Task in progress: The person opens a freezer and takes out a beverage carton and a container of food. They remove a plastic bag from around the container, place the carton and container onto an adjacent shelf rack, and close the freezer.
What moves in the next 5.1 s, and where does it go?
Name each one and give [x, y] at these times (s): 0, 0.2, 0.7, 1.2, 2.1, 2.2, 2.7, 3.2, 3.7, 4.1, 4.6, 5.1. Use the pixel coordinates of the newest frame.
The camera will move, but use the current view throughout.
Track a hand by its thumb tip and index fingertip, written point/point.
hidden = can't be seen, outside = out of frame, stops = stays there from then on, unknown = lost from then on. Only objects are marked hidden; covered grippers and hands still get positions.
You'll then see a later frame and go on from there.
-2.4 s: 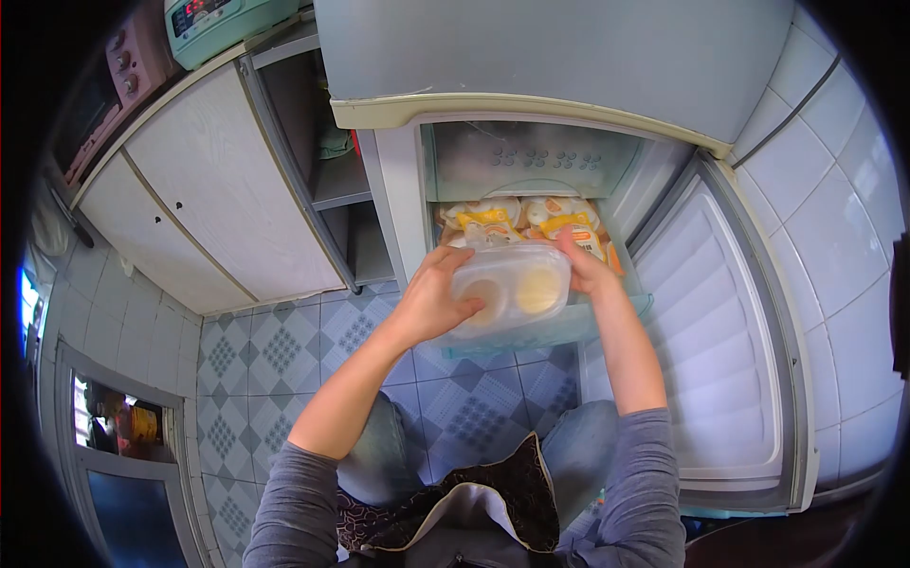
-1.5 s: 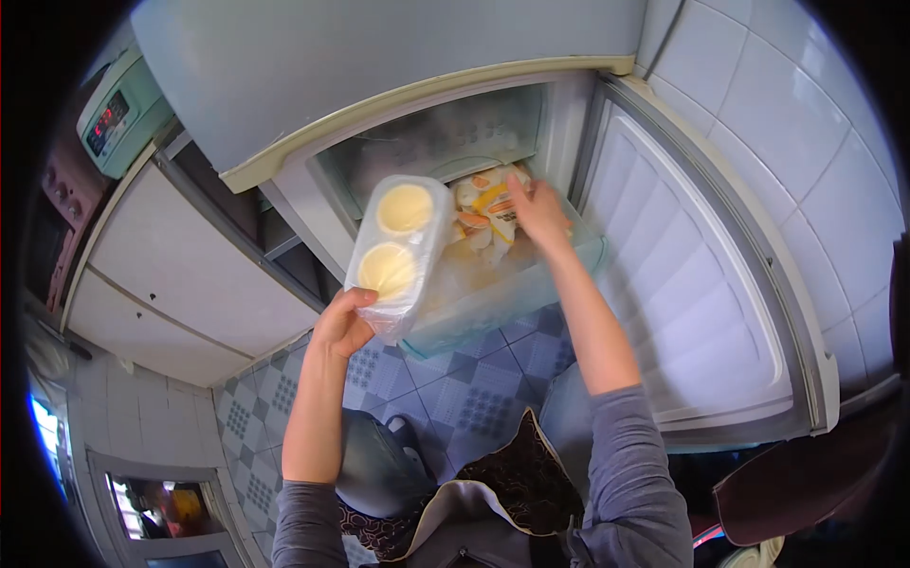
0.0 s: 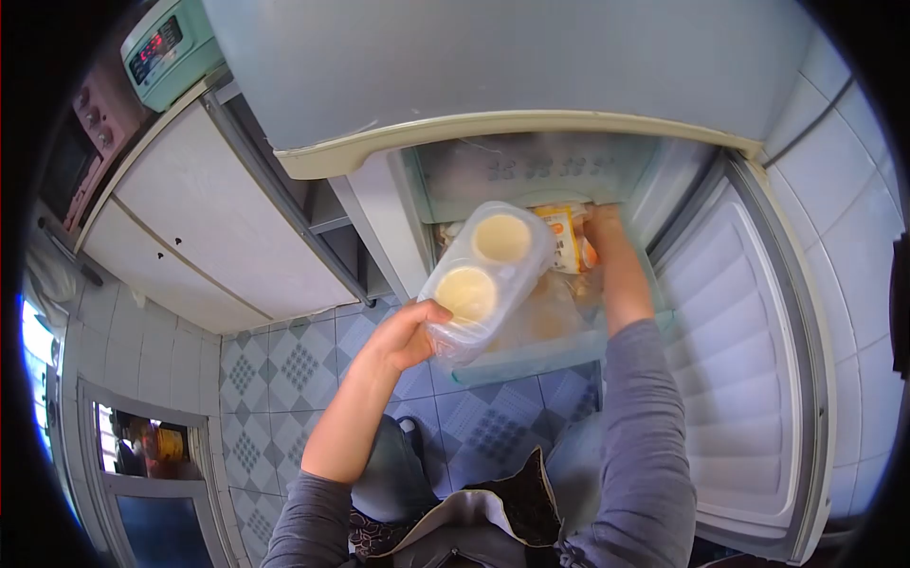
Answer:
clear wrapped tray with two yellow cakes: [483, 277] [484, 274] [482, 273] [584, 290] [579, 303] [579, 303] [608, 301] [608, 301] [608, 301] [608, 301] [608, 301] hidden
red and white beverage carton: hidden [594, 243] [608, 237] [701, 280] [685, 291] [677, 287] [474, 343] [315, 227] [311, 172] [311, 182] stops
translucent freezer drawer with buns and cakes: [547, 324] [547, 324] [547, 324] [547, 324] [547, 324] [547, 324] [547, 324] [547, 324] [547, 324] [547, 324] [560, 330] [538, 253]
left hand: [442, 315]/[465, 295] [446, 308]/[468, 289] [447, 304]/[470, 286] [539, 286]/[551, 278] [574, 294]/[550, 312] [575, 294]/[549, 309] [508, 385]/[475, 318] [343, 236]/[306, 240] [342, 179]/[307, 196] [339, 221]/[308, 214] [527, 375]/[543, 314] [508, 262]/[530, 220]
right hand: [574, 212]/[575, 199] [584, 230]/[583, 217] [620, 254]/[627, 219] [695, 311]/[718, 289] [696, 319]/[685, 279] [687, 315]/[678, 276] [485, 382]/[553, 320] [503, 346]/[507, 323] [586, 314]/[591, 298] [611, 319]/[630, 302] [586, 351]/[613, 297] [565, 250]/[598, 238]

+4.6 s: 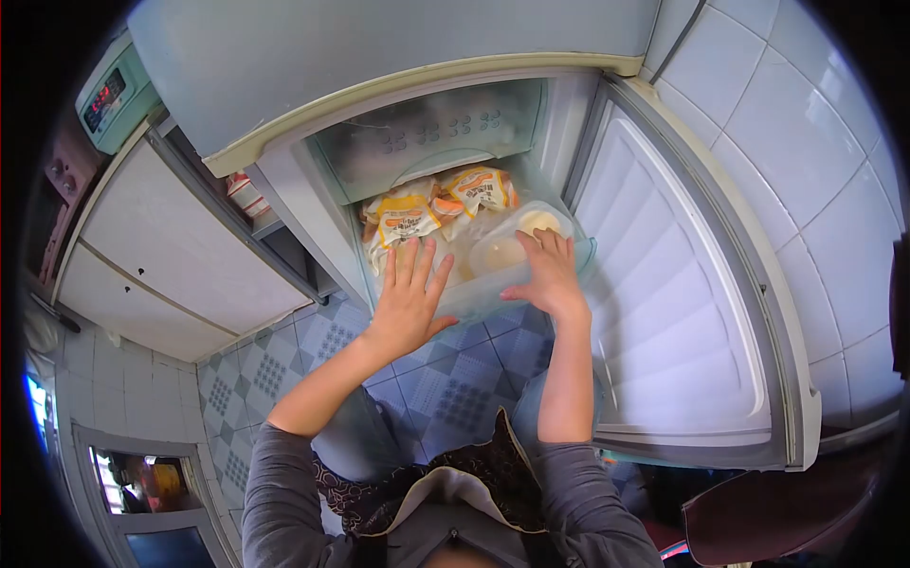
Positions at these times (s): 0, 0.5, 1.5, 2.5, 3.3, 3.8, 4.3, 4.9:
red, white and orange beverage carton: hidden hidden [403, 110] [491, 103] [459, 100] [350, 387] [331, 388] [325, 382]
translucent freezer drawer with buns and cakes: [481, 277] [451, 213] hidden hidden [461, 301] hidden hidden hidden
translucent freezer drawer with bagged food: [434, 142] [434, 142] [459, 193] [475, 210] [466, 201] stops
left hand: [451, 320]/[448, 257] [420, 224]/[428, 180] [364, 280]/[375, 227] [466, 132]/[463, 109] [417, 182]/[382, 112] [376, 436]/[304, 361] [359, 419]/[331, 351] [364, 400]/[319, 334]
right hand: [505, 289]/[521, 234] [473, 204]/[502, 187] [482, 235]/[481, 233] [481, 268]/[499, 244] [449, 306]/[445, 293] [366, 424]/[378, 323] [349, 407]/[345, 341] [356, 407]/[356, 316]

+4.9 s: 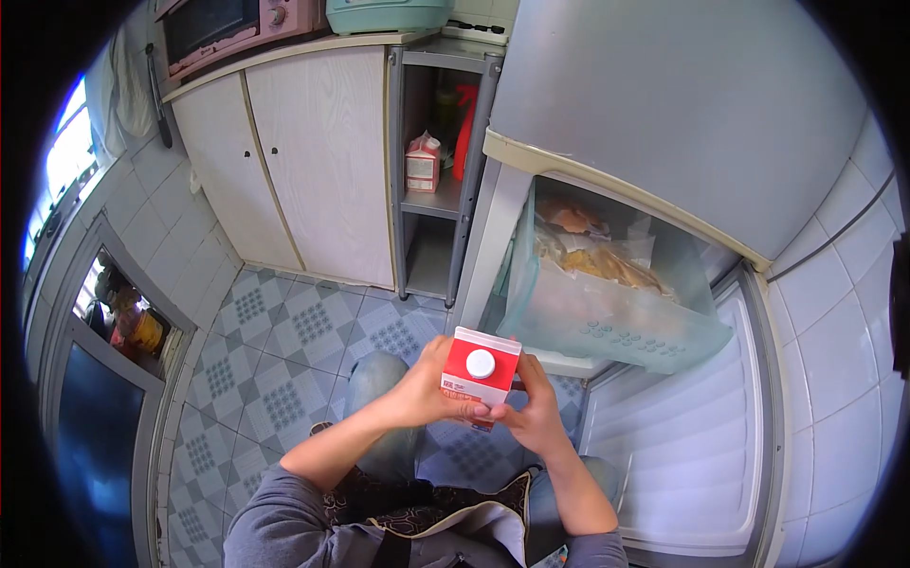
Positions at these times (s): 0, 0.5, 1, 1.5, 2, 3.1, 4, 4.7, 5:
red, white and orange beverage carton: [478, 378] [427, 195] [447, 182] [436, 156] [421, 152] [459, 139] stops
translucent freezer drawer with bagged food: [611, 298] [611, 298] [611, 298] [611, 298] [611, 298] [603, 307] [603, 312] stops
flat clear packet of tan food: [619, 267] [619, 267] [619, 267] [619, 267] [619, 267] [625, 280] [653, 275] hidden hidden
left hand: [483, 409]/[473, 335] [435, 202]/[416, 186] [457, 182]/[434, 171] [449, 177]/[424, 153] [431, 173]/[413, 158] [580, 302]/[593, 270] [584, 307]/[593, 268] stops
right hand: [483, 411]/[515, 340] [480, 401]/[481, 379] [488, 398]/[490, 378] [489, 399]/[490, 379] [494, 395]/[498, 377] [644, 299]/[644, 283] [654, 249]/[659, 235] [640, 295]/[642, 279] [655, 305]/[655, 282]

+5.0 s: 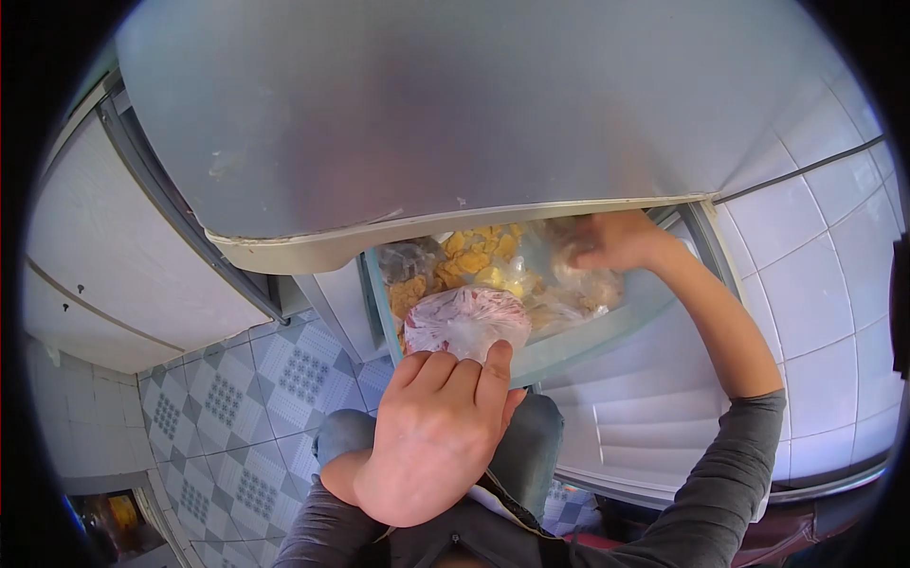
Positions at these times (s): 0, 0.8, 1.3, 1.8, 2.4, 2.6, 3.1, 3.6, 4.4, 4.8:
clear bag of pink meat: [466, 321] [497, 298] [518, 296] [518, 296] [518, 296] [518, 296] [518, 294] [516, 274] hidden hidden
grayish plastic bag of food: [411, 260] [411, 260] [404, 258] [424, 307] stops
small wrapped pale yellow block: [502, 280] hidden hidden hidden hidden hidden hidden hidden [508, 264] [481, 253]
right hand: [581, 275]/[572, 236] [539, 320]/[506, 269] [418, 280]/[404, 249] [459, 230]/[453, 207] [493, 192]/[488, 169] [488, 190]/[488, 168] [511, 267]/[502, 222] [544, 274]/[528, 241] [518, 260]/[513, 224] [496, 264]/[493, 244]

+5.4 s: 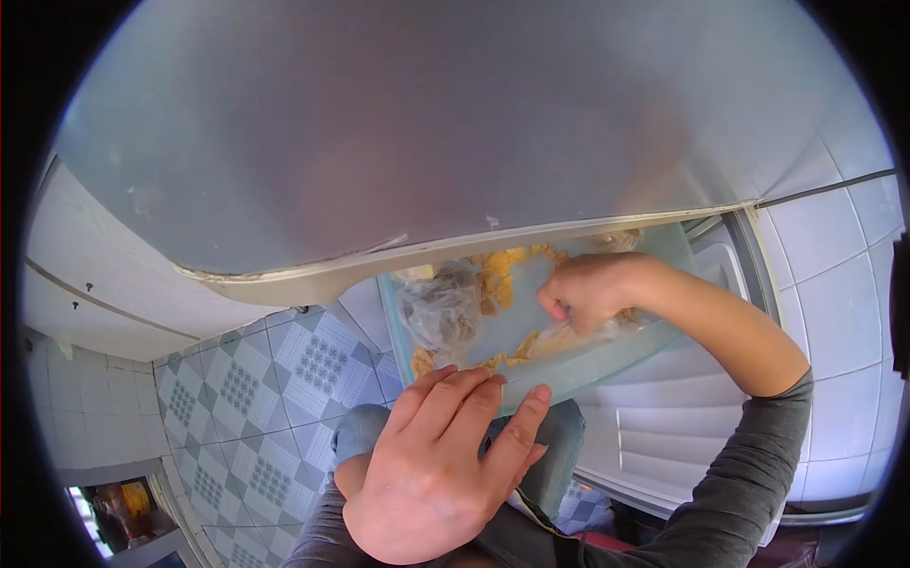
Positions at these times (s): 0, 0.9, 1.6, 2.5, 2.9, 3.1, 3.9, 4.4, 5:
translucent freezer drawer with buns and cakes: hidden hidden [486, 366] [479, 269] [520, 353] [546, 367] stops
translucent freezer drawer with bagged food: [529, 327] [530, 320] [542, 266] [516, 195] stops
orange and white bag of buns: hidden hidden hidden hidden [452, 310] [452, 310] [460, 291] [515, 460] [510, 425]
orange and white bag of buns: hidden hidden hidden hidden [539, 308] [539, 308] [539, 308] [539, 308] [511, 250]
left hand: [515, 456]/[548, 395] [521, 444]/[537, 393] [500, 493]/[489, 485] [465, 438]/[450, 430] [479, 433]/[470, 432] [477, 429]/[467, 427] [484, 435]/[467, 427] [480, 407]/[512, 402] [467, 413]/[478, 403]
right hand: [586, 340]/[566, 312] [583, 326]/[582, 299] [539, 297]/[575, 282] [487, 266]/[487, 266] [511, 349]/[512, 345] [509, 378]/[506, 374] [513, 262]/[518, 251] [573, 468]/[561, 450] [538, 250]/[549, 236]

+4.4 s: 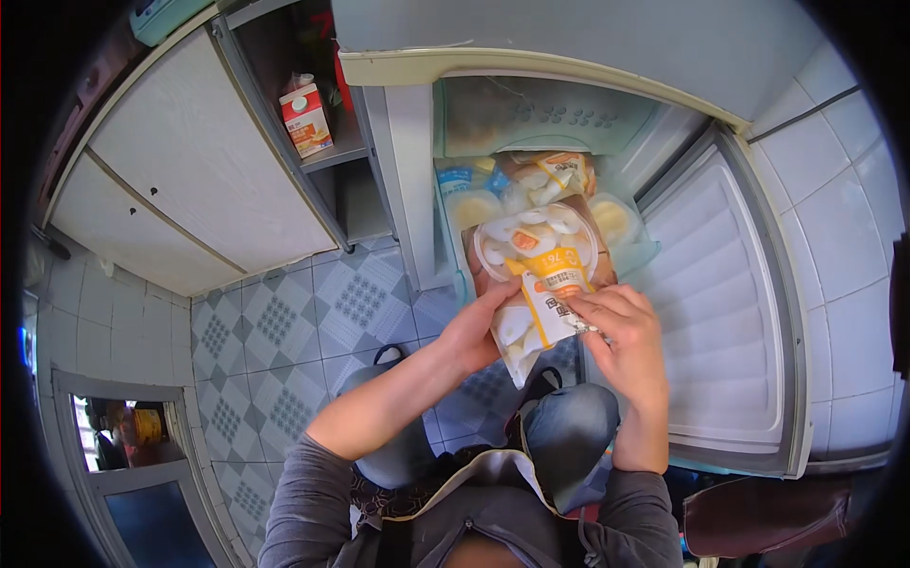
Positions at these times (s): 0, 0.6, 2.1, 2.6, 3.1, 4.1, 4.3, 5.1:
clear wrapped tray with two yellow cakes: [606, 222] [606, 222] [606, 222] [606, 222] [606, 222] [651, 188] [688, 177] [609, 182]
orange and white bag of buns: [540, 281] [537, 280] [580, 212] [510, 285] [492, 251] [529, 183] [519, 189] [523, 172]
orange and white bag of buns: [547, 177] [542, 178] [514, 283] [619, 275] [545, 180] [571, 165] [571, 165] hidden
left hand: [511, 270]/[540, 280] [499, 280]/[509, 287] [475, 284]/[479, 274] [496, 304]/[499, 301] [438, 261]/[444, 250] [494, 173]/[494, 171] [490, 177]/[490, 175] [511, 204]/[504, 159]
right hand: [596, 325]/[583, 297] [565, 179]/[574, 170] [565, 323]/[570, 295] [664, 270]/[661, 252] [572, 164]/[574, 164] [667, 183]/[685, 187] [708, 181]/[722, 189] [648, 201]/[627, 193]

